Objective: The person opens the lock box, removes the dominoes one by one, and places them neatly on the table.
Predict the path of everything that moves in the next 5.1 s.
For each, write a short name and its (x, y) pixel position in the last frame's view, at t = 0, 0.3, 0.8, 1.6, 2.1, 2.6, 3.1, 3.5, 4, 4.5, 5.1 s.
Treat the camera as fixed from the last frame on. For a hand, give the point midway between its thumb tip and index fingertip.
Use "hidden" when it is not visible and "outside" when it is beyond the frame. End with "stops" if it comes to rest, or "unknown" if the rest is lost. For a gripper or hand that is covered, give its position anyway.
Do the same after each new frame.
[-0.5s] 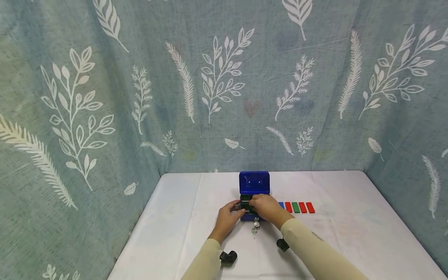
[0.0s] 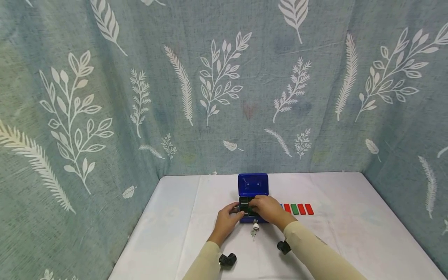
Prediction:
green domino: (250, 207) (251, 207) (256, 205) (264, 203) (274, 201) (281, 202) (288, 202) (293, 203) (301, 203) (309, 205) (314, 208)
right hand: (242, 208) (243, 206) (247, 201) (256, 198) (265, 196) (273, 197) (280, 197) (284, 198) (293, 199) (300, 200) (306, 203)

